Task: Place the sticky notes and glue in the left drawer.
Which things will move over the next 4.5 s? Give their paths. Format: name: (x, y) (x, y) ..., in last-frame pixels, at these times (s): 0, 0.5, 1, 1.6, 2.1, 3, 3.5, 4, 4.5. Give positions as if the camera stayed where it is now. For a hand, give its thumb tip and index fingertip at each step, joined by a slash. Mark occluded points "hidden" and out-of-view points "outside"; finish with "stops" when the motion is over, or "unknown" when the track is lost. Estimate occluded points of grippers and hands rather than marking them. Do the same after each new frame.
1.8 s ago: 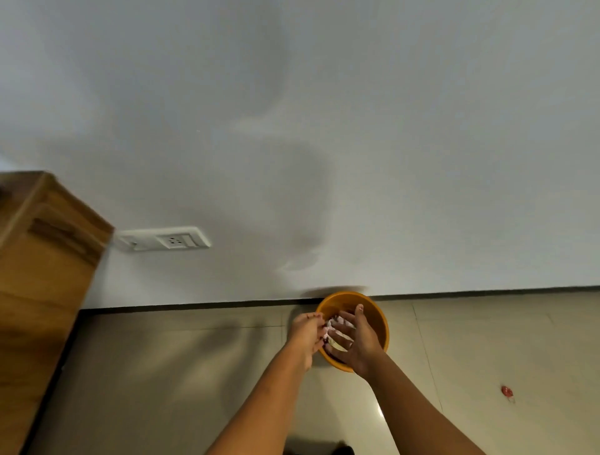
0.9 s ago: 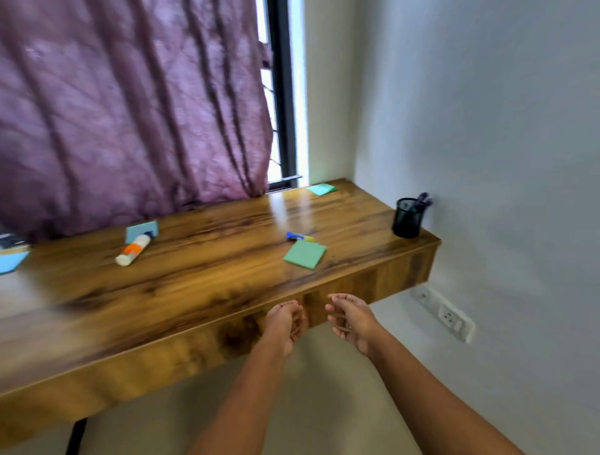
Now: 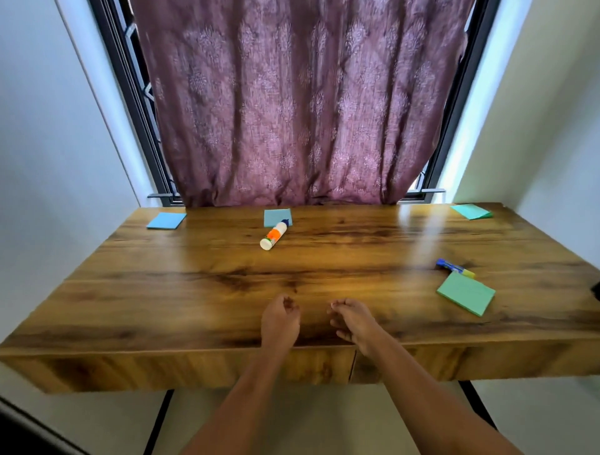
wooden desk drawer: (183, 370) (183, 370) (188, 373) (185, 393) (174, 421) outside outside (182, 398) (182, 398)
left hand: (297, 304)/(296, 299) (310, 298)/(310, 288) (304, 350)/(302, 306) (301, 352)/(293, 316) (266, 419)/(248, 385) outside outside outside/(383, 415) (502, 354)/(477, 332)
right hand: (334, 304)/(327, 304) (307, 372)/(295, 382) (313, 387)/(316, 376) (311, 422)/(312, 414) (312, 419)/(312, 419) outside outside outside/(413, 454) (539, 364)/(533, 361)

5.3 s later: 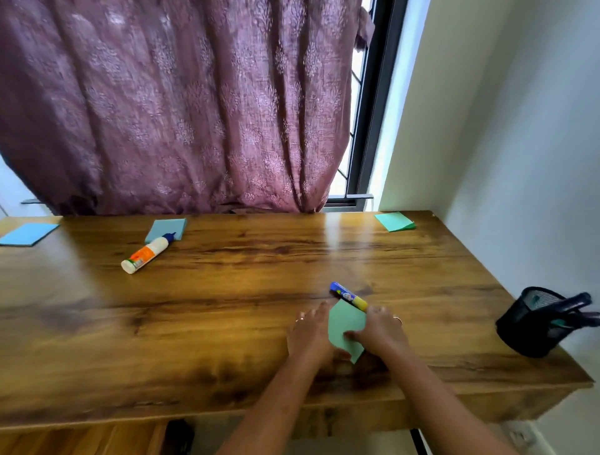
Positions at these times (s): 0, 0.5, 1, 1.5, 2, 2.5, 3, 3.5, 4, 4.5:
green sticky note pad: (346, 328) (334, 298) (355, 229) (355, 222) (347, 225) (322, 243) (256, 290) outside outside outside
green sticky note pad: (396, 221) (396, 221) (396, 221) (393, 219) (383, 230) (383, 238) (321, 278) outside outside outside
left hand: (351, 351)/(331, 295) (330, 307)/(324, 290) (343, 233)/(343, 228) (346, 232)/(348, 218) (334, 239)/(338, 222) (313, 264)/(313, 239) (256, 311)/(239, 286) outside outside outside
right hand: (344, 331)/(368, 312) (345, 293)/(342, 277) (380, 236)/(369, 227) (403, 220)/(405, 216) (389, 236)/(403, 227) (395, 235)/(396, 235) (341, 285)/(342, 255) outside outside outside

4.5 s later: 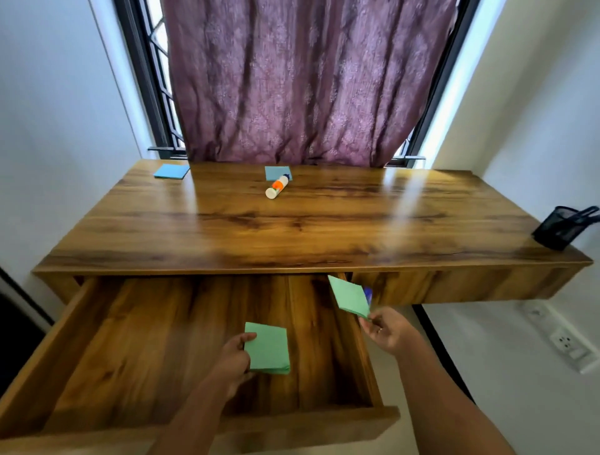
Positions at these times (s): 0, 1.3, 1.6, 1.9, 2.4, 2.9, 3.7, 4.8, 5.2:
green sticky note pad: (267, 348) (263, 382) (267, 382) (281, 382) (295, 384) (285, 378) stops
green sticky note pad: (350, 296) (308, 383) (313, 373) (323, 373) (321, 376) (316, 363) stops
blue sticky note pad: (277, 173) (277, 173) (277, 173) (277, 173) (277, 173) (277, 173) (277, 173) (251, 183) (247, 183)
white and orange glue bottle: (277, 186) (277, 186) (277, 186) (277, 186) (277, 186) (277, 186) (282, 178) (305, 185) (305, 185)
left hand: (248, 362)/(257, 339) (244, 392)/(242, 360) (254, 401)/(251, 358) (263, 398)/(264, 354) (282, 391)/(279, 351) (231, 278)/(222, 258) (257, 198)/(249, 188) (234, 194)/(229, 183) (202, 197)/(179, 168)
right hand: (368, 321)/(365, 315) (323, 382)/(327, 355) (298, 395)/(298, 383) (309, 394)/(306, 384) (312, 391)/(313, 377) (267, 291)/(264, 286) (261, 183)/(268, 184) (238, 186)/(247, 181) (230, 188)/(234, 181)

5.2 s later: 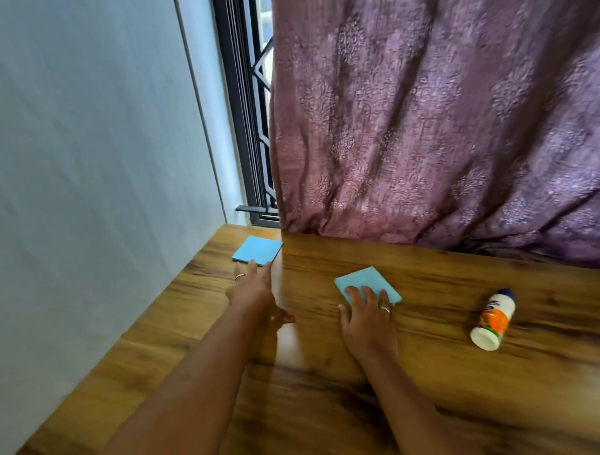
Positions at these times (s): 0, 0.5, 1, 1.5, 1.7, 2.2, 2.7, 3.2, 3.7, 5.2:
blue sticky note pad: (367, 288) (353, 287) (338, 350) (335, 410) (342, 429) outside outside outside outside outside
blue sticky note pad: (257, 250) (262, 260) (268, 323) (277, 328) (273, 336) (281, 371) outside outside outside outside
left hand: (293, 317)/(266, 258) (296, 310)/(269, 270) (275, 360)/(248, 342) (270, 377)/(264, 326) (273, 391)/(265, 352) (268, 427)/(263, 408) outside outside outside outside
right hand: (341, 305)/(349, 288) (351, 309)/(342, 286) (305, 373)/(329, 371) (293, 444)/(314, 393) outside/(316, 406) outside outside outside outside outside

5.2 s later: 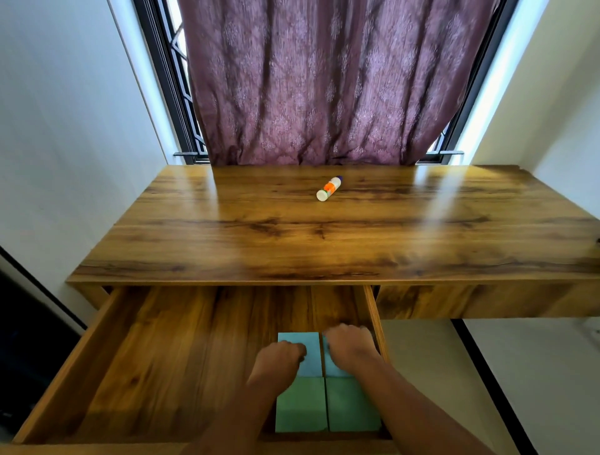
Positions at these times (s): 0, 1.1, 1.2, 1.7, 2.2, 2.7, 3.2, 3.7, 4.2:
white and orange glue bottle: (329, 189) (329, 188) (325, 191) (303, 243) (246, 369) (255, 380) (247, 374) (247, 392) (247, 392)
left hand: (296, 353)/(303, 347) (300, 209)/(301, 203) (297, 209)/(297, 203) (298, 243)/(298, 244) (249, 374)/(238, 359) (253, 402)/(244, 373) (253, 393)/(247, 375) outside outside
right hand: (334, 342)/(330, 341) (309, 200)/(318, 190) (311, 205)/(318, 193) (300, 265)/(298, 245) (248, 400)/(231, 395) (257, 423)/(253, 416) (261, 427)/(262, 420) outside outside

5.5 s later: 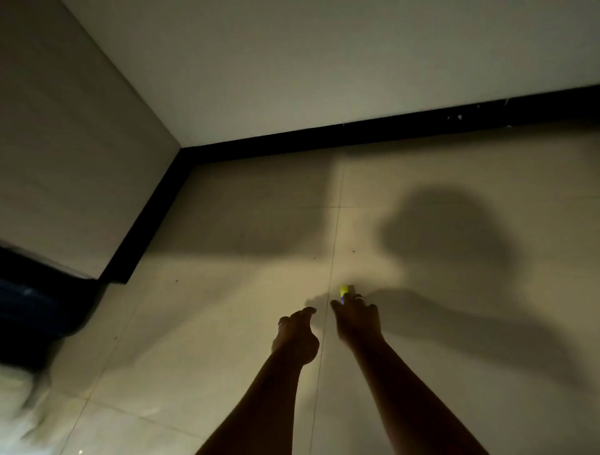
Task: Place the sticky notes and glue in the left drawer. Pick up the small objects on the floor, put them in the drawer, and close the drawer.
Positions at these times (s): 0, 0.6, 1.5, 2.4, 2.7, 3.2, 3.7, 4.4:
blue and yellow glue stick: (346, 294) (386, 307) hidden hidden hidden hidden hidden hidden
left hand: (302, 337)/(312, 304) (357, 340)/(357, 316) unknown
right hand: (342, 314)/(340, 300) (381, 315)/(372, 305) unknown

